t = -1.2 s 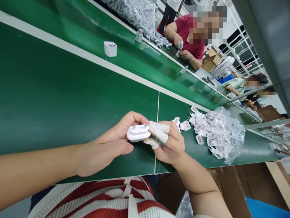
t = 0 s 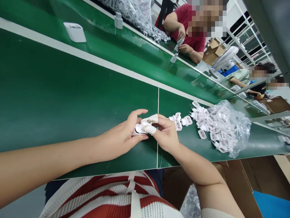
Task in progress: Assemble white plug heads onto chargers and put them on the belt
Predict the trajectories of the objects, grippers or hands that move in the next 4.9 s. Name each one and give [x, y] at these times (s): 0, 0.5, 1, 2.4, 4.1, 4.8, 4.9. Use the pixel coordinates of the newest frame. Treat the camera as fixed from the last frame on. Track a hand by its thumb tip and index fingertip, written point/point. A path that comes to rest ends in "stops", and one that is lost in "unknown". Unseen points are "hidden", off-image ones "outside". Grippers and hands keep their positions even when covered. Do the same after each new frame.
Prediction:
white charger body: [140, 131] [140, 129] [141, 119] [92, 38] hidden [133, 103] [133, 103]
white charger body: [75, 33] [75, 33] [75, 33] outside hidden [142, 120] [146, 128]
white two-pin plug head: [143, 127] [148, 123] [158, 114] [148, 109] hidden [182, 114] [176, 115]
left hand: [148, 133]/[147, 112] [152, 131]/[149, 115] [147, 122]/[146, 112] outside unknown
right hand: [143, 127]/[143, 124] [148, 123]/[147, 121] [158, 112]/[155, 111] [144, 114]/[146, 115] unknown

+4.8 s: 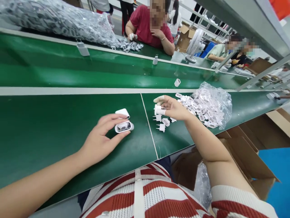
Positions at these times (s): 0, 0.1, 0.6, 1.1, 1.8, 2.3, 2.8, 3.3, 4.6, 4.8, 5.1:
white charger body: [123, 127] [127, 132] [120, 133] [115, 133] [109, 133] [113, 132] [74, 72] [87, 78] [87, 78] [87, 78] hidden
white two-pin plug head: [158, 110] [149, 114] [123, 132] [119, 131] [117, 132] [121, 132] [65, 67] [87, 80] hidden hidden hidden
white charger body: [177, 82] [177, 82] [177, 82] [177, 82] [177, 82] [177, 82] [177, 82] [177, 82] [177, 82] [177, 82] [113, 78]
white two-pin plug head: hidden hidden hidden hidden hidden hidden [157, 118] [155, 109] [152, 107] [154, 106] [157, 105]
left hand: [128, 130]/[129, 123] [133, 134]/[135, 128] [135, 136]/[135, 133] [134, 135]/[134, 134] [132, 135]/[133, 135] [134, 136]/[136, 133] [107, 78]/[98, 69] [118, 109]/[114, 86] unknown
right hand: [157, 112]/[154, 103] [149, 117]/[147, 104] [134, 131]/[127, 127] [132, 131]/[127, 129] [133, 132]/[127, 132] [132, 133]/[127, 125] [159, 114]/[154, 110] [154, 111]/[151, 104] [153, 104]/[153, 104] [154, 105]/[154, 101] [157, 105]/[158, 101]

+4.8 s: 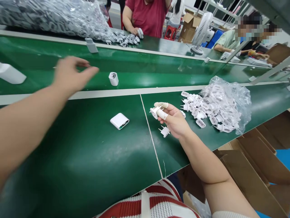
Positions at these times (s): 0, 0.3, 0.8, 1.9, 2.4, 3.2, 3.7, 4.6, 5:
white charger body: [113, 79] [114, 79] [131, 149] [125, 147] [122, 149] [120, 150] [118, 151] [56, 77] [44, 91]
white two-pin plug head: [155, 113] [162, 114] [145, 135] [112, 150] [117, 151] [100, 157] [108, 155] [46, 70] [33, 84]
white two-pin plug head: [164, 131] [164, 131] [164, 131] [164, 131] [164, 131] hidden hidden [159, 111] [148, 118]
left hand: [113, 76]/[100, 69] [125, 80]/[115, 77] [139, 148]/[140, 143] [131, 146]/[135, 145] [133, 148]/[133, 148] [133, 148]/[135, 148] [134, 147]/[136, 146] [83, 78]/[43, 61] [122, 129]/[130, 117]
right hand: [155, 112]/[155, 106] [160, 113]/[160, 106] [148, 132]/[144, 121] [132, 146]/[126, 144] [136, 143]/[135, 146] [131, 144]/[130, 144] [131, 142]/[133, 142] [154, 110]/[153, 105] [151, 116]/[146, 113]

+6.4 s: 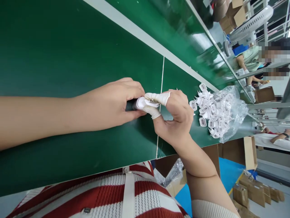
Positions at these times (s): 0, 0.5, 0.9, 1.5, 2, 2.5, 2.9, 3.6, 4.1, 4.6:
white charger body: [139, 104] [140, 105] [138, 104] [137, 104] [139, 105] [154, 114] [152, 98] hidden hidden hidden
white two-pin plug head: [143, 103] [141, 101] [135, 100] [139, 103] [142, 105] [146, 128] [134, 99] hidden hidden hidden
left hand: [145, 110]/[143, 109] [145, 111]/[144, 109] [143, 110]/[142, 109] [143, 110]/[141, 108] [146, 111]/[144, 108] [143, 107]/[168, 110] [145, 96]/[154, 85] unknown
right hand: [145, 104]/[145, 100] [151, 105]/[150, 97] [147, 104]/[144, 100] [152, 102]/[150, 104] [149, 103]/[147, 100] [153, 113]/[164, 98] [177, 97]/[182, 84] [201, 99]/[208, 102] [195, 103]/[194, 98] [191, 101]/[188, 92]

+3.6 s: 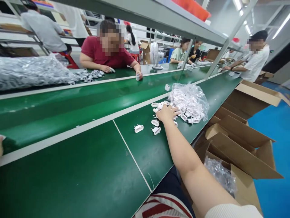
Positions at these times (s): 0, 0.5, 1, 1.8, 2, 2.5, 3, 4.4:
white charger body: [4, 166] outside outside hidden hidden hidden hidden hidden
white charger body: [167, 87] [167, 87] [167, 87] [167, 87] [167, 87] [151, 92] [127, 114] [100, 155]
white two-pin plug head: hidden hidden [143, 124] [148, 112] [158, 104] [168, 96] [152, 111] [69, 163]
right hand: [157, 110]/[164, 105] [152, 117]/[151, 114] [145, 121]/[139, 119] [132, 119]/[131, 111] [132, 115]/[137, 110] [139, 110]/[143, 106] [129, 115]/[131, 112] [115, 147]/[117, 149]

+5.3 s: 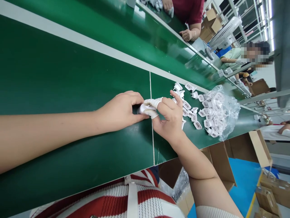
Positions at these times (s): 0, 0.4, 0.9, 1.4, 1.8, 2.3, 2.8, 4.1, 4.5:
white charger body: [141, 110] [143, 113] [164, 113] outside outside hidden hidden hidden hidden
white two-pin plug head: [145, 108] hidden hidden outside outside hidden hidden hidden hidden
white two-pin plug head: hidden hidden hidden hidden [169, 97] [174, 98] [173, 98] [178, 97] [179, 98]
left hand: [149, 116]/[143, 112] [150, 115]/[144, 113] [152, 115]/[158, 106] [88, 7]/outside outside [122, 76]/[112, 52] [168, 114]/[168, 94] [179, 100]/[175, 94] [175, 100]/[174, 96]
right hand: [150, 107]/[149, 109] [153, 107]/[150, 110] [155, 105]/[163, 88] [169, 107]/[162, 97] [167, 100]/[163, 92] [173, 104]/[167, 92] [173, 98]/[171, 89] [180, 95]/[180, 88] [182, 96]/[182, 88]

